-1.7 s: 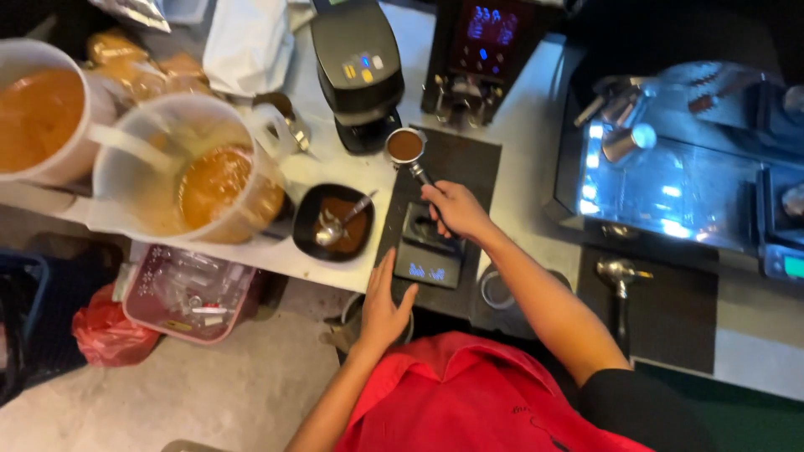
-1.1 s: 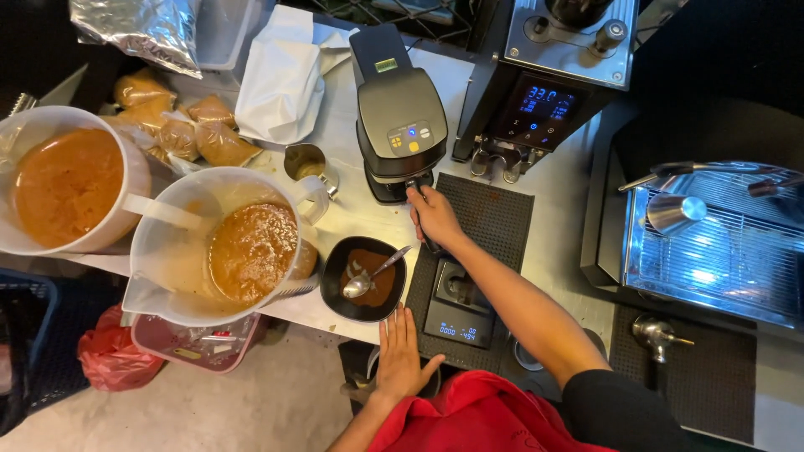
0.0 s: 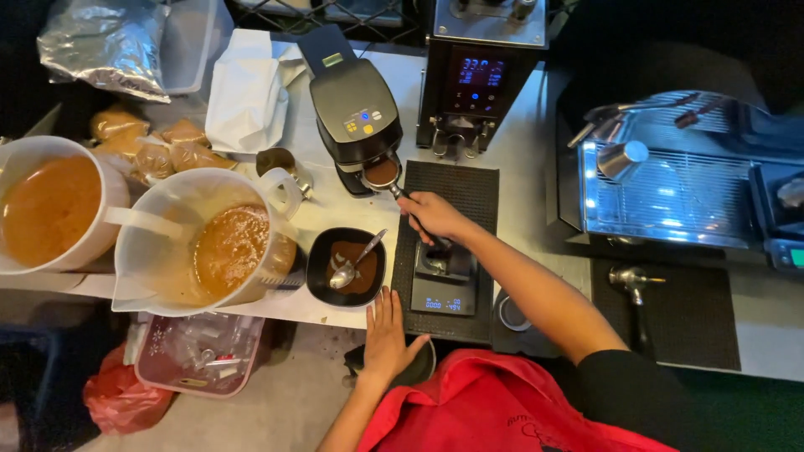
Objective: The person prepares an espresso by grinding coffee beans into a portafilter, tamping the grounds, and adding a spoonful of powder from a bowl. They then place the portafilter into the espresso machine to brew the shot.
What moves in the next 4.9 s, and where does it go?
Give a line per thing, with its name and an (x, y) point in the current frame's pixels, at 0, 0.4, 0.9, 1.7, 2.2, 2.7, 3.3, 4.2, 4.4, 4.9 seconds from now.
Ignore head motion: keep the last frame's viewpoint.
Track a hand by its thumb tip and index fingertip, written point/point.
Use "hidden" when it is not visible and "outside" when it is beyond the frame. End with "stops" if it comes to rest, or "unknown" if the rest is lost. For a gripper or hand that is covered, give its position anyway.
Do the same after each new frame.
black-handled portafilter with coffee grounds: (397, 192) (527, 281) (766, 331) (764, 174) outside stops
black scale with green display: (781, 236) (781, 236) (781, 236) (781, 236) (781, 236) (781, 236) (762, 237) (741, 231) stops
left hand: (429, 334)/(393, 293) (476, 374)/(475, 368) (715, 361)/(702, 353) (673, 346)/(657, 328) (700, 334)/(688, 317) (779, 295)/(762, 264) (744, 267)/(722, 232) (675, 335)/(647, 289) (676, 336)/(642, 300) (671, 336)/(638, 300)
right hand: (399, 201)/(403, 217) (525, 293)/(529, 311) (755, 348)/(742, 353) (774, 165)/(753, 154) outside outside (802, 247)/(788, 228) (737, 312)/(742, 293) (674, 320)/(684, 288) (673, 321)/(685, 288)

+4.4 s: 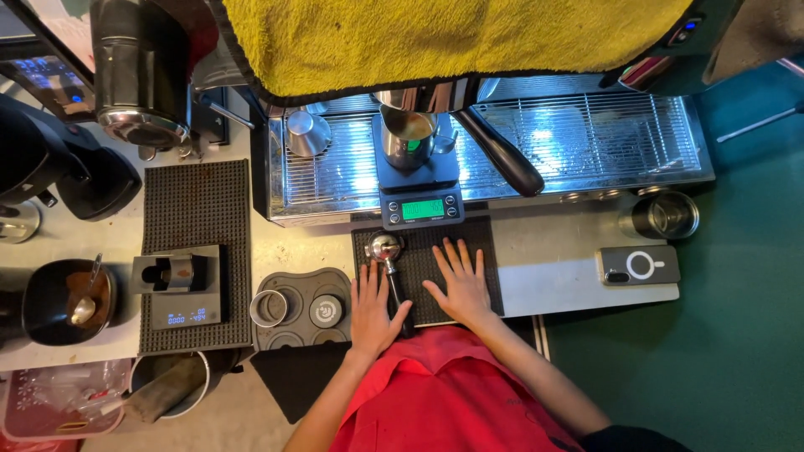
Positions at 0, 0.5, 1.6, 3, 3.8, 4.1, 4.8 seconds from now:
empty black-handled portafilter: (392, 274) (392, 274) (392, 274) (392, 274) (392, 274) (409, 276) (442, 262)
left hand: (412, 300)/(386, 269) (411, 300)/(388, 269) (403, 293)/(385, 268) (416, 316)/(389, 277) (411, 296)/(394, 290) (417, 288)/(405, 285) (405, 279)/(391, 265)
right hand: (424, 282)/(433, 247) (424, 283)/(433, 248) (607, 146)/(672, 69) (427, 276)/(435, 251) (422, 281)/(427, 272) (416, 307)/(428, 296) (453, 290)/(453, 271)

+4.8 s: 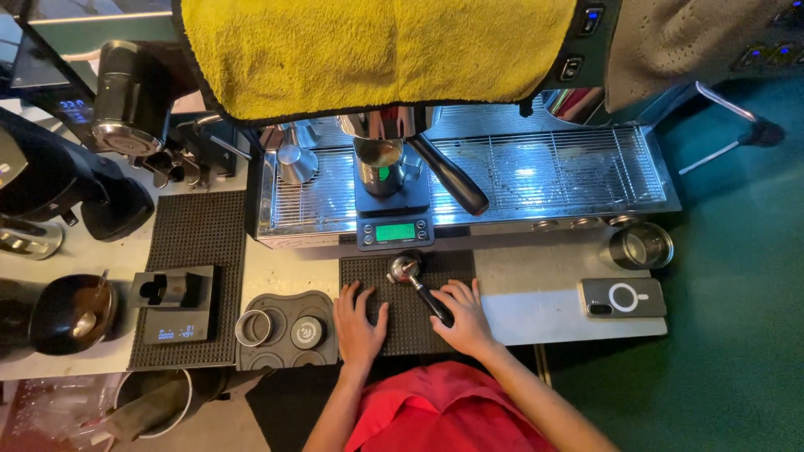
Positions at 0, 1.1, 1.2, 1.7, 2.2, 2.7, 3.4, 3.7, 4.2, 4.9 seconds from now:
empty black-handled portafilter: (421, 288) (418, 289) (418, 287) (416, 287) (410, 285) stops
left hand: (383, 302)/(371, 289) (388, 304)/(371, 280) (387, 304)/(371, 281) (392, 305)/(377, 285) (389, 305)/(377, 287) (387, 306)/(377, 288) (387, 308)/(376, 289) (390, 312)/(376, 289) (386, 319)/(373, 286) (386, 317)/(368, 282)
right hand: (431, 316)/(432, 297) (431, 311)/(433, 294) (431, 310)/(432, 293) (427, 313)/(431, 291) (424, 312)/(425, 289) (423, 312)/(427, 292) (424, 308)/(430, 294) (420, 305)/(427, 294) (417, 301)/(425, 289) (413, 299)/(421, 290)

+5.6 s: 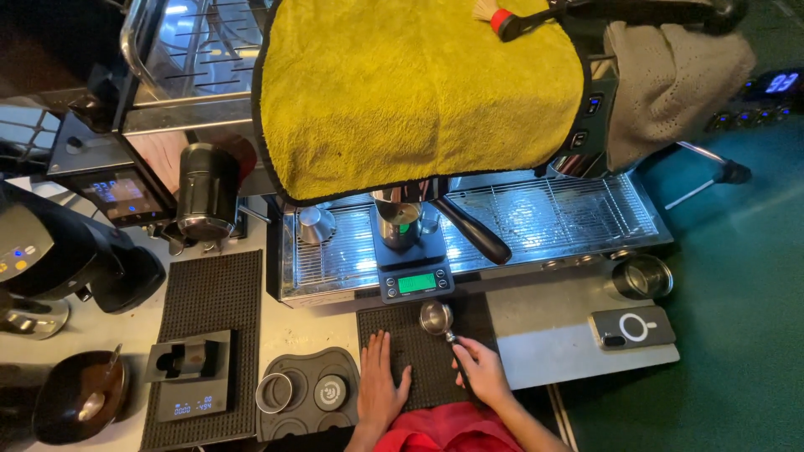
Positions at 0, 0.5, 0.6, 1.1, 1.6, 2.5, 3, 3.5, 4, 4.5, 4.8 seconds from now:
empty black-handled portafilter: (450, 338) (452, 339) (450, 341) (450, 342) (450, 343) (450, 348) (444, 347) (445, 346) (441, 343) (437, 343) (434, 346)
right hand: (457, 347)/(452, 340) (445, 354)/(457, 350) (445, 354)/(452, 352) (446, 354)/(452, 348) (455, 339)/(440, 352) (449, 358)/(447, 361) (457, 368)/(444, 368) (456, 372)/(452, 337) (450, 365)/(451, 339) (442, 367)/(447, 349) (439, 367)/(444, 355)

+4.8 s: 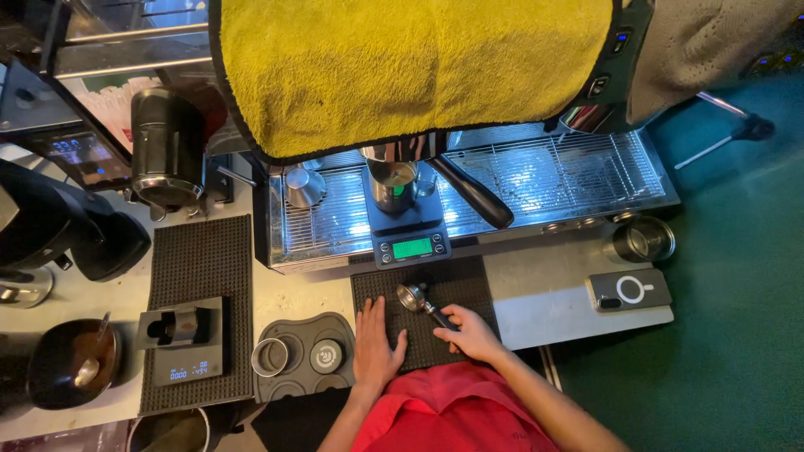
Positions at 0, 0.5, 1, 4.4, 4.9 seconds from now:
left hand: (403, 330)/(382, 299) (403, 330)/(379, 298) (404, 329)/(381, 298) (420, 339)/(390, 301) (410, 335)/(384, 300)
right hand: (434, 331)/(439, 319) (441, 319)/(443, 294) (432, 313)/(440, 307) unknown

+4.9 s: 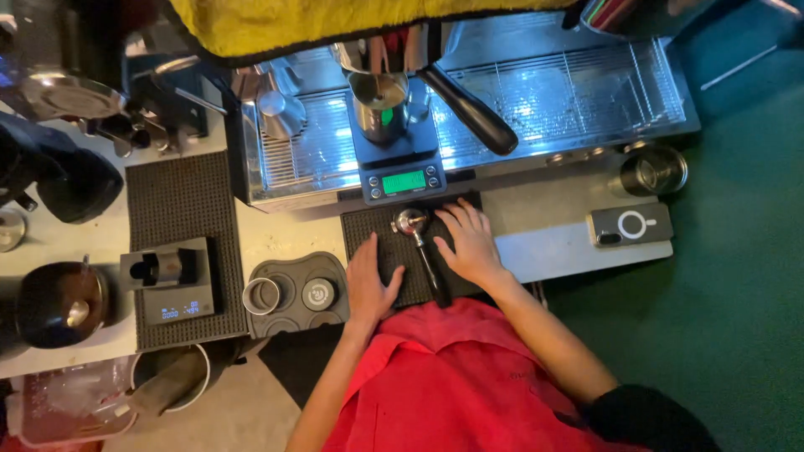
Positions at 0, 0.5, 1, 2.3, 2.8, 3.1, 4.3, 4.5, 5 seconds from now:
right hand: (437, 234)/(437, 213) (432, 244)/(433, 213) (433, 245)/(443, 208) (435, 244)/(449, 206) (433, 244)/(450, 203) (432, 244)/(437, 210) (438, 237)/(455, 203) (434, 235)/(442, 207) (437, 236)/(450, 204)

